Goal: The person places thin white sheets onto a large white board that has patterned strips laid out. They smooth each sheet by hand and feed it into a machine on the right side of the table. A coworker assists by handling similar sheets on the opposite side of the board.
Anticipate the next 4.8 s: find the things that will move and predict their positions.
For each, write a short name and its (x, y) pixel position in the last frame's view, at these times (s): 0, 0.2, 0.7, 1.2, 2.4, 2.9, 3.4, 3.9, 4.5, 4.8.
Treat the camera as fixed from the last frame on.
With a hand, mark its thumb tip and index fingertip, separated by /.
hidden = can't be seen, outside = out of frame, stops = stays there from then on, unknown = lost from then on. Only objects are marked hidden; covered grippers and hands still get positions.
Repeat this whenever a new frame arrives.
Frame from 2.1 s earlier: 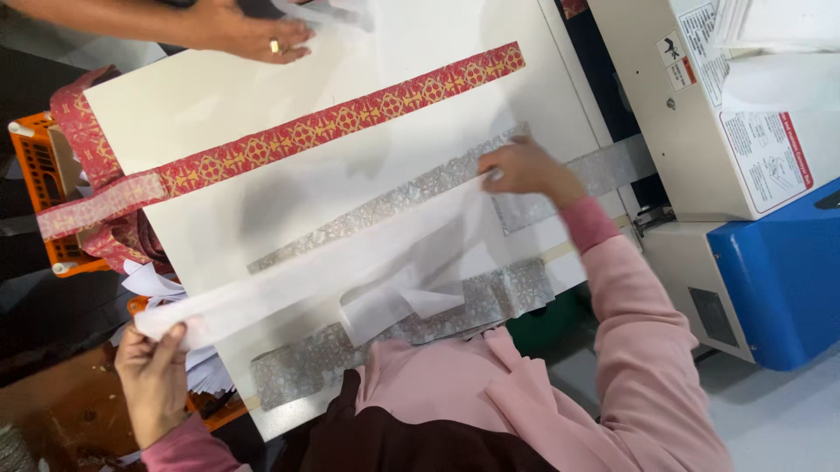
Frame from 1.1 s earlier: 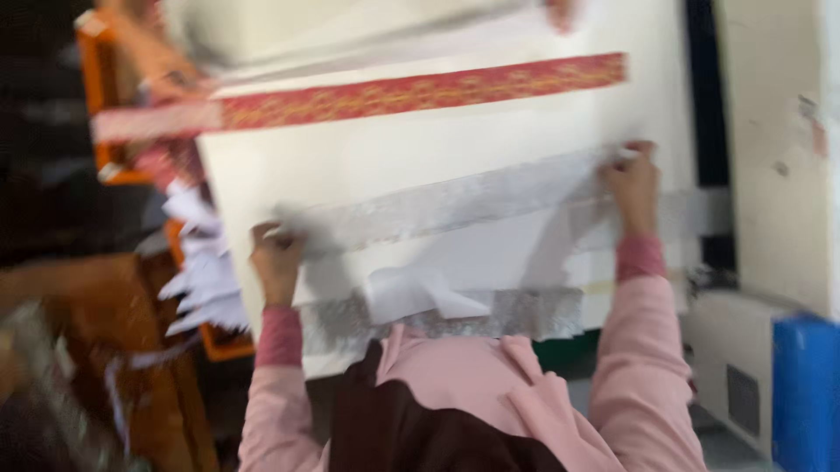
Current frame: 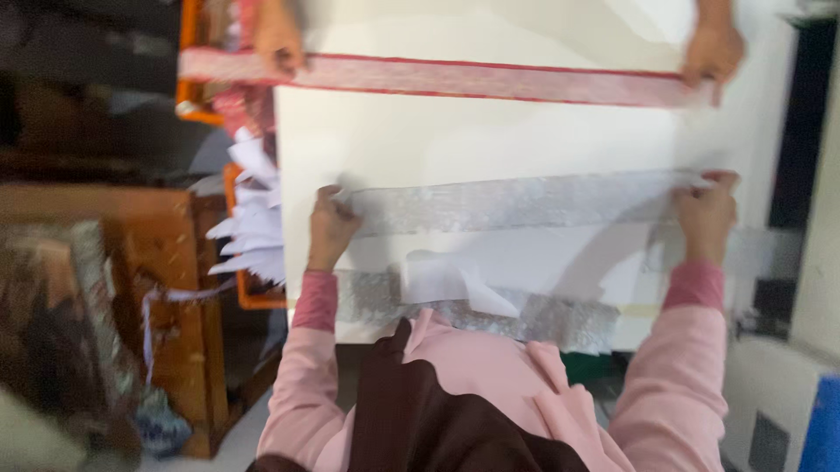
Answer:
grey patterned fabric strip: (518, 205) (518, 205) (529, 220) (605, 205) (625, 209) stops
thin white sheet strip: (518, 202) (513, 209) (507, 212) (585, 199) (625, 209) stops
thin white sheet strip: (453, 283) (453, 283) (453, 283) (453, 283) (517, 322) (594, 416) (602, 374) (682, 266) (603, 340) (545, 327)
grey patterned fabric strip: hidden hidden hidden hidden hidden (522, 330) (508, 333) (529, 272) stops
left hand: (360, 217)/(339, 190) (354, 219)/(333, 194) (348, 228)/(327, 206) (435, 234)/(436, 209) (479, 295)/(482, 288) (477, 311)/(475, 303) (411, 332)/(416, 310) (392, 252)/(382, 230) (576, 394)/(583, 343) (511, 342)/(504, 333)
right hand: (678, 190)/(710, 173) (683, 197)/(710, 182) (661, 201)/(692, 189) (659, 192)/(728, 195) (581, 320)/(561, 317) (616, 382)/(662, 371) (610, 345)/(630, 324) (666, 272)/(698, 263) (656, 324)/(652, 311) (636, 305)/(671, 281)

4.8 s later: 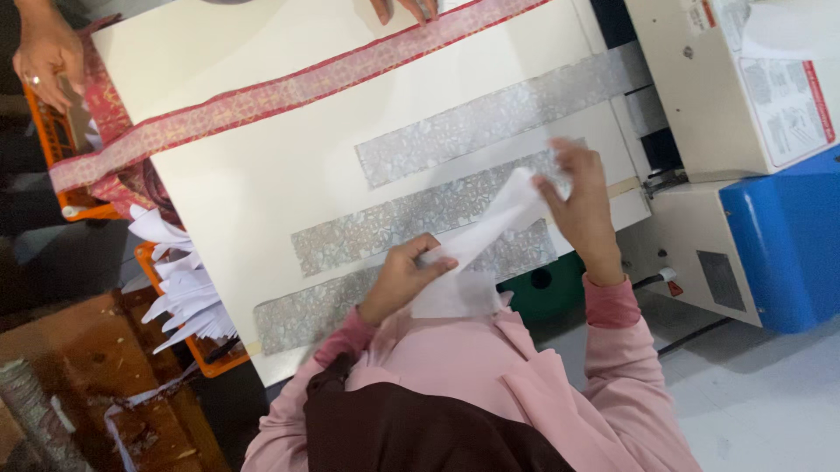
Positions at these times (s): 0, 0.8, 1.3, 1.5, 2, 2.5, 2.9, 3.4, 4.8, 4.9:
thin white sheet strip: (479, 243) (438, 264) (438, 211) (436, 206) (446, 197) (443, 195) (439, 210) (498, 186) (524, 177) (554, 161)
grey patterned fabric strip: (433, 212) (433, 212) (433, 212) (433, 212) (433, 212) (433, 212) (439, 209) (499, 186) (524, 177) (554, 161)
left hand: (452, 266)/(445, 263) (320, 312)/(320, 301) (305, 252)/(301, 251) (304, 250)/(295, 256) (310, 252)/(288, 241) (313, 248)/(284, 240) (309, 260)/(298, 256) (394, 266)/(385, 240) (431, 276)/(423, 273) (431, 275)/(421, 272)
right hand: (533, 178)/(550, 144) (554, 218)/(555, 215) (579, 162)/(583, 162) (575, 162)/(585, 159) (582, 157)/(599, 138) (585, 157)/(599, 140) (566, 170)/(567, 166) (570, 148)/(624, 132) (585, 156)/(638, 131) (568, 178)/(604, 145)

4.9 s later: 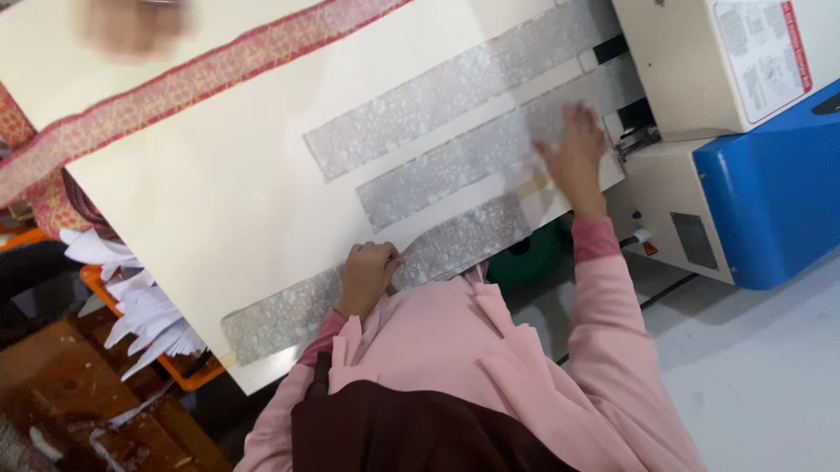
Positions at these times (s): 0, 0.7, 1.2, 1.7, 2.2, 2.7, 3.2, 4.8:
grey patterned fabric strip: (455, 87) (455, 87) (455, 87) (455, 87) (462, 90) (469, 89) (478, 83) (472, 44)
thin white sheet strip: (455, 87) (455, 87) (455, 87) (455, 87) (462, 90) (469, 89) (478, 83) (472, 44)
grey patterned fabric strip: hidden (416, 267) (292, 254) (252, 260) (273, 257) (227, 267) stops
left hand: (402, 261)/(392, 259) (355, 306)/(352, 284) (177, 295)/(155, 291) (163, 285)/(131, 283) (259, 270)/(245, 250) (325, 214)/(317, 189) (361, 190)/(353, 158) outside
right hand: (535, 142)/(569, 103) (522, 231)/(529, 214) (423, 196)/(427, 190) (437, 107)/(468, 74) (524, 32)/(587, 9) (659, 18)/outside (710, 5)/outside outside

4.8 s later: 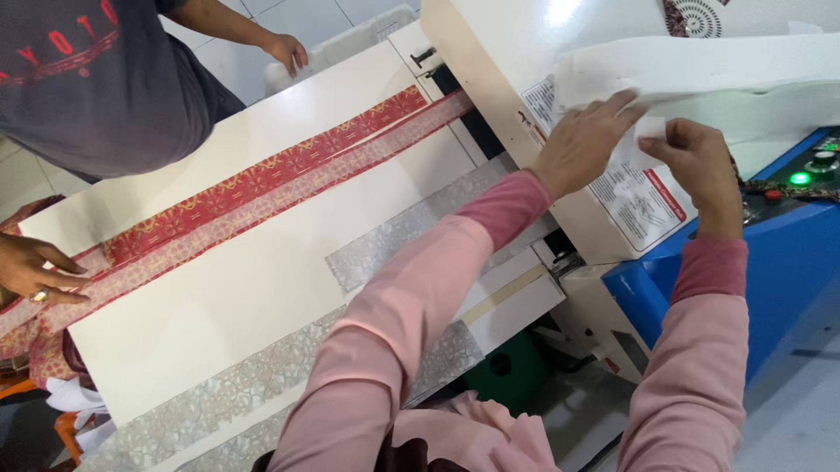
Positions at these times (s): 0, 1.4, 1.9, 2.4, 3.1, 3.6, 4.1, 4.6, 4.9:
thin white sheet strip: (742, 125) hidden (419, 222) (256, 341) (301, 348) (299, 357) (322, 326) (331, 325) (329, 325)
left hand: (609, 138)/(651, 96) (458, 148)/(466, 128) (266, 349)/(249, 326) (74, 451)/(24, 455) (164, 440)/(139, 422) (151, 452)/(120, 436) (175, 417)/(128, 410) (182, 417)/(144, 414) (183, 419)/(142, 417)

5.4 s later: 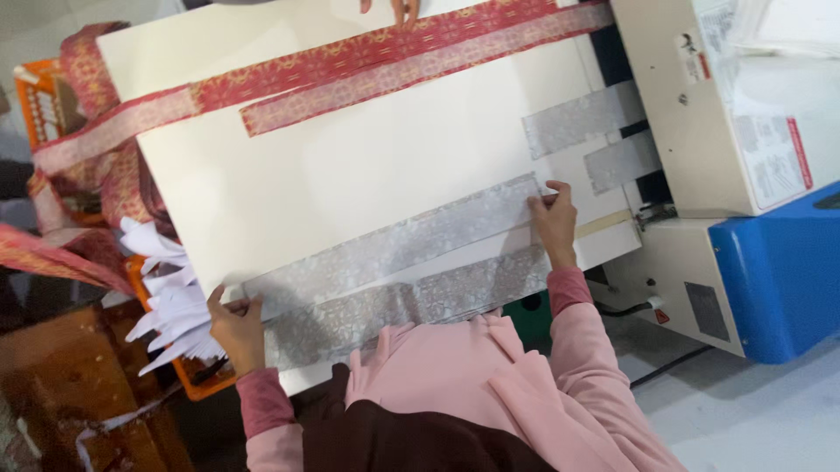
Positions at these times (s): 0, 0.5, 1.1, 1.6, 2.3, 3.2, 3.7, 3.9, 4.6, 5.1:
grey patterned fabric strip: (391, 249) (391, 249) (398, 248) (398, 218) (456, 131) (490, 116) (498, 106) stops
thin white sheet strip: (391, 249) (391, 244) (395, 250) (390, 221) (446, 142) (487, 119) (498, 106) stops
grey patterned fabric strip: hidden hidden hidden hidden hidden hidden hidden (431, 296) (437, 301) (469, 248)
left hand: (259, 297)/(224, 287) (258, 296)/(225, 287) (290, 303)/(278, 294) (300, 294)/(284, 281) (378, 202)/(357, 177) (414, 179)/(390, 150) (421, 219)/(410, 198) (424, 294)/(418, 272) (421, 294)/(417, 291) (340, 276)/(339, 277)
right hand: (531, 198)/(550, 183) (530, 194)/(550, 181) (480, 215)/(507, 194) (465, 183)/(498, 153) (530, 74)/(574, 47) (516, 187)/(551, 158) (495, 249)/(502, 225) (490, 270)/(489, 241) (483, 303)/(480, 281) (602, 202)/(602, 194)

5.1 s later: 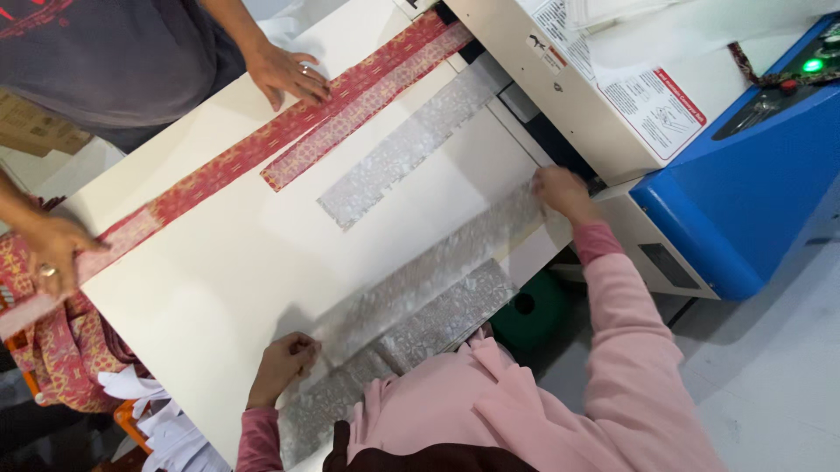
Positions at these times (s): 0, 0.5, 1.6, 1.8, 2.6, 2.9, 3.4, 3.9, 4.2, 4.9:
grey patterned fabric strip: (427, 278) (438, 221) (519, 204) stops
thin white sheet strip: hidden hidden (741, 22) (739, 7) (740, 29) (741, 21) (763, 21) (556, 122) (415, 247) (425, 257)
left hand: (315, 348)/(315, 349) (380, 330)/(354, 287) (425, 273)/(423, 247) (512, 189)/(515, 167) (619, 54)/(597, 69) (615, 41)/(604, 10) (654, 23)/(636, 31) (387, 186)/(390, 190) (282, 345)/(272, 339) (312, 344)/(290, 338)
right hand: (533, 190)/(533, 183) (475, 219)/(502, 180) (623, 70)/(627, 68) (606, 76)/(614, 71) (614, 127)/(610, 120) (617, 101)/(610, 94) (677, 60)/(627, 76) (748, 28)/(731, 16) (557, 157)/(556, 153) (528, 178)/(544, 155)

